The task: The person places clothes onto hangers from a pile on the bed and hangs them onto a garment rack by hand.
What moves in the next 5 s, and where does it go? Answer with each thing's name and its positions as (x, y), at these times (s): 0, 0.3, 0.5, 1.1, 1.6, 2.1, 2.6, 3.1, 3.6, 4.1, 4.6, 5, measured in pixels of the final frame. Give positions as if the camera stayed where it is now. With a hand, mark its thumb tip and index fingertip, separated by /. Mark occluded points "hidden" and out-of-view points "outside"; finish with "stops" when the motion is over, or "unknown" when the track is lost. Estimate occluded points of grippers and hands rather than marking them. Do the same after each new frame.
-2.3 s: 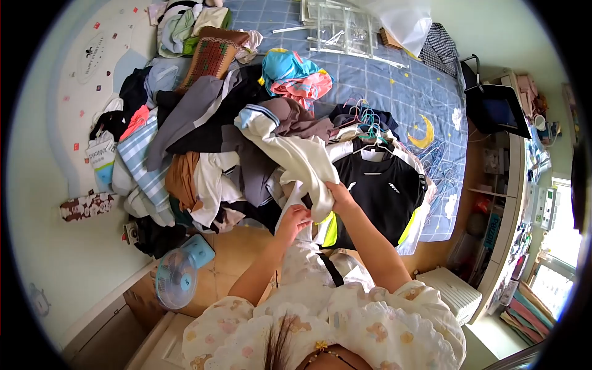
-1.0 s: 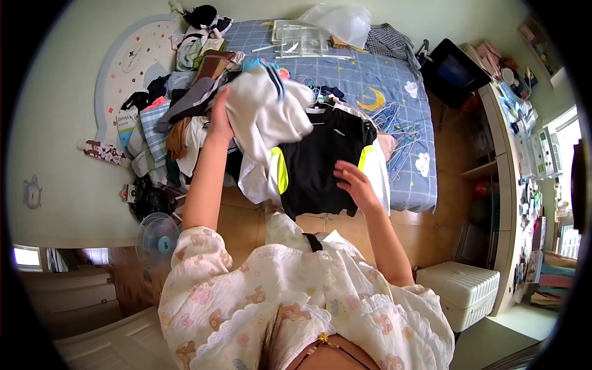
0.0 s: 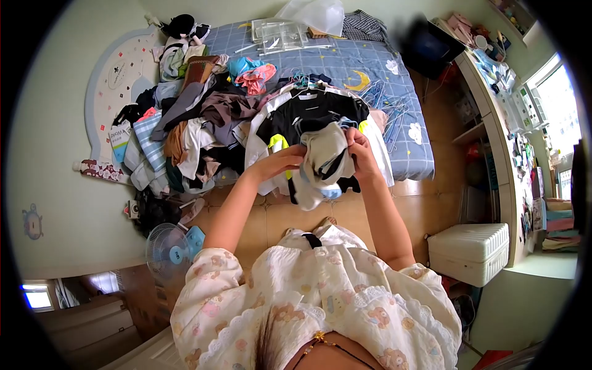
white polo shirt with navy collar and blue stripes: (324, 162) (320, 180) (315, 192) (293, 189) (280, 196) (301, 190) (305, 188) (347, 152) (359, 107) (352, 111) (352, 110) (347, 112)
white wire hanger: hidden hidden hidden hidden hidden hidden hidden hidden hidden hidden (408, 109) (426, 118)
left hand: (302, 158)/(311, 149) (310, 160)/(314, 148) (291, 148)/(316, 166) (270, 147)/(274, 143) (295, 191)/(292, 140) (258, 176)/(264, 159) (278, 167)/(273, 154) (305, 160)/(302, 151) (328, 99)/(324, 89) (319, 103)/(315, 100) (321, 107)/(312, 100) (311, 108)/(304, 103)
right hand: (346, 150)/(350, 144) (347, 172)/(353, 165) (346, 185)/(352, 181) (323, 197)/(320, 179) (296, 181)/(297, 169) (362, 152)/(357, 156) (334, 176)/(344, 171) (388, 119)/(386, 106) (381, 103)/(379, 95) (391, 118)/(385, 110) (411, 112)/(405, 107) (432, 120)/(428, 113)

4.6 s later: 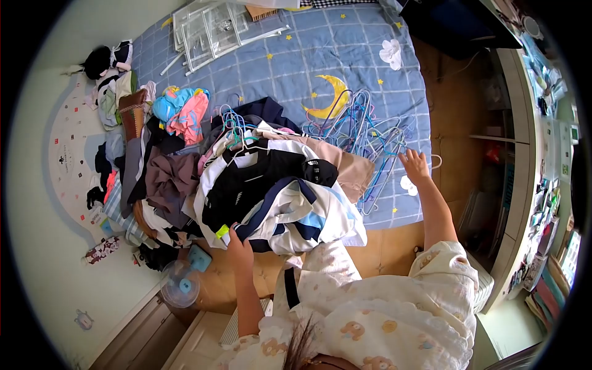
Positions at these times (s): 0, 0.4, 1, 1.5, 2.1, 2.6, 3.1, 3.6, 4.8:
white polo shirt with navy collar and blue stripes: (296, 217) (287, 223) (280, 255) (278, 269) (281, 258) (287, 262) (280, 304) (262, 347) (223, 349)
white wire hanger: (403, 159) (426, 190) (424, 224) (417, 243) (427, 223) (431, 241) (314, 279) (274, 339) (275, 355)
left hand: (245, 239)/(233, 226) (235, 238)/(226, 230) (225, 261)/(225, 253) (223, 274)/(224, 267) (226, 262)/(225, 255) (236, 261)/(236, 255) (260, 296)/(254, 285) (251, 342)/(254, 340) (192, 346)/(183, 342)
right hand: (408, 164)/(401, 154) (434, 195)/(431, 183) (424, 232)/(427, 226) (407, 255)/(417, 251) (420, 233)/(428, 229) (418, 252)/(433, 249) (330, 281)/(325, 281) (277, 334)/(270, 328) (313, 368)/(312, 368)

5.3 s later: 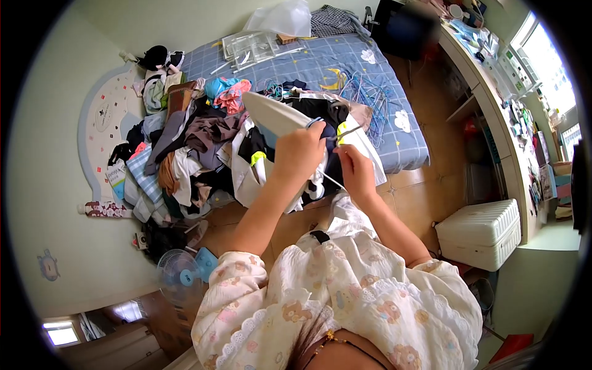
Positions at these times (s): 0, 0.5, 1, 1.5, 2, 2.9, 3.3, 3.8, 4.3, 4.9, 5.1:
white polo shirt with navy collar and blue stripes: (289, 139) (286, 171) (281, 180) (291, 174) (281, 163) (286, 161) (286, 161) (287, 156) (284, 156) (275, 150) (279, 153)
white wire hanger: (324, 153) (303, 119) (285, 126) (259, 155) (256, 136) (268, 129) (286, 119) (291, 117) (275, 113) (274, 99) (280, 101)
left hand: (322, 139)/(322, 126) (282, 117)/(270, 111) (232, 153)/(226, 148) (229, 179)/(220, 170) (239, 158)/(233, 155) (220, 147)/(216, 141) (215, 146)/(208, 140) (215, 146)/(210, 150) (197, 145)/(197, 143) (202, 151)/(191, 132) (196, 150)/(191, 146)
right hand: (341, 154)/(339, 150) (358, 151)/(369, 145) (331, 154)/(334, 140) (362, 133)/(359, 118) (325, 145)/(323, 134) (342, 126)/(340, 119) (368, 121)/(359, 110) (351, 107)/(341, 97) (363, 106)/(358, 97) (366, 101)/(364, 95) (366, 103)/(363, 96)

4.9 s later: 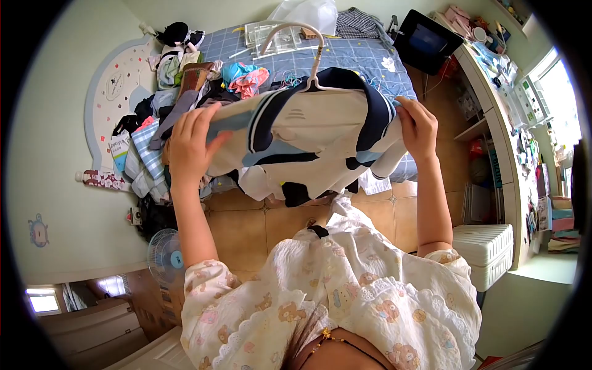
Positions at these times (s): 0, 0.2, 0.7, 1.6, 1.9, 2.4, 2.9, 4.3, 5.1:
white polo shirt with navy collar and blue stripes: (305, 139) (307, 143) (304, 152) (302, 150) (307, 154) (315, 210) (307, 145) (333, 143) (333, 143)
white wire hanger: (312, 88) (316, 92) (309, 101) (307, 101) (312, 112) (309, 165) (295, 82) (297, 88) (297, 88)
mauve padded bra top: (211, 105) (211, 105) (211, 105) (211, 105) (211, 105) (211, 105) (211, 105) (201, 103) (219, 79)
left hand: (226, 129)/(219, 107) (219, 127)/(214, 122) (229, 134)/(231, 117) (224, 128)/(231, 119) (227, 145)/(226, 142) (233, 175)/(231, 175) (258, 96)/(254, 88) (215, 123)/(219, 118) (223, 82)/(220, 70)
right hand: (398, 107)/(397, 100) (396, 108)/(395, 101) (391, 114)/(390, 107) (388, 115)/(387, 108) (388, 122)/(389, 118) (396, 155)/(397, 153) (339, 75)/(342, 65) (237, 121)/(234, 129) (252, 88)/(246, 88)

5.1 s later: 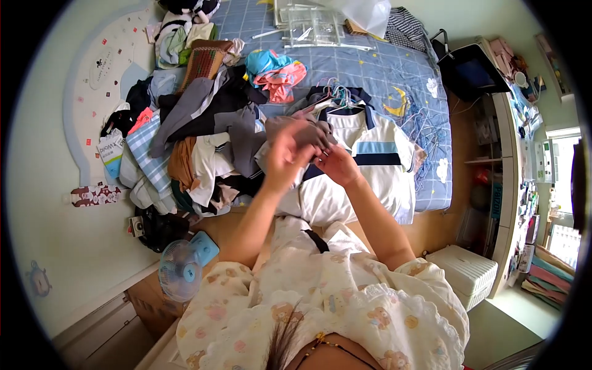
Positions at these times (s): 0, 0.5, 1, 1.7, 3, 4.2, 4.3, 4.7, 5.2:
mauve padded bra top: (301, 137) (375, 178) (382, 239) (372, 280) (397, 173) (400, 170) (401, 179) (390, 230) (392, 275)
blue hanger: hidden hidden hidden hidden hidden (465, 158) (458, 166) (429, 204) (423, 222)
left hand: (311, 150)/(303, 121) (444, 180)/(453, 123) (439, 298)/(458, 275) (373, 341)/(358, 345) (380, 159)/(374, 142) (383, 147)/(376, 128) (387, 153)/(382, 133) (398, 211)/(397, 183) (417, 285)/(438, 259)
right hand: (331, 142)/(322, 138) (384, 179)/(375, 176) (390, 240)/(386, 232) (440, 263)/(435, 259) (422, 172)/(420, 169) (473, 179)/(470, 187) (471, 185)/(472, 195) (463, 224)/(465, 232) (447, 242)/(449, 251)

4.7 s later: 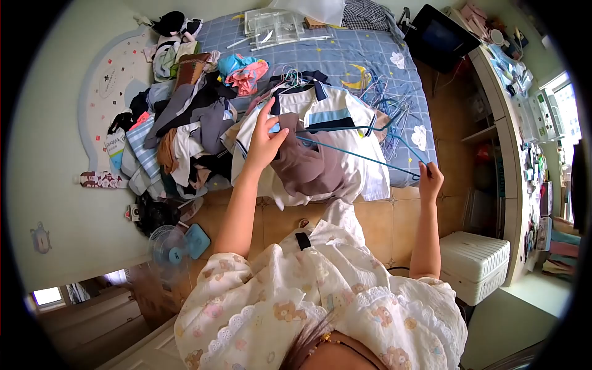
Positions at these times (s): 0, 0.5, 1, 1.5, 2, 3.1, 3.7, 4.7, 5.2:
mauve padded bra top: (305, 165) (272, 203) (268, 224) (260, 210) (258, 210) (234, 232) (253, 230) (274, 225) (294, 226)
blue hanger: (365, 143) (342, 151) (309, 156) (306, 164) (213, 156) (189, 193) (215, 176) (275, 170) (295, 193)
left hand: (286, 129)/(274, 100) (269, 174)/(258, 121) (235, 176)/(229, 166) (208, 183)/(200, 181) (148, 205)/(145, 209) (142, 228)/(142, 228) (161, 216)/(162, 214) (192, 200)/(191, 199) (224, 221)/(223, 215)
right hand: (420, 163)/(426, 173) (389, 177)/(397, 191) (371, 158)/(378, 171) (310, 133)/(308, 133) (328, 151)/(306, 158) (350, 166)/(326, 141) (348, 162)/(346, 142) (382, 180)/(381, 169) (380, 201)/(379, 195)

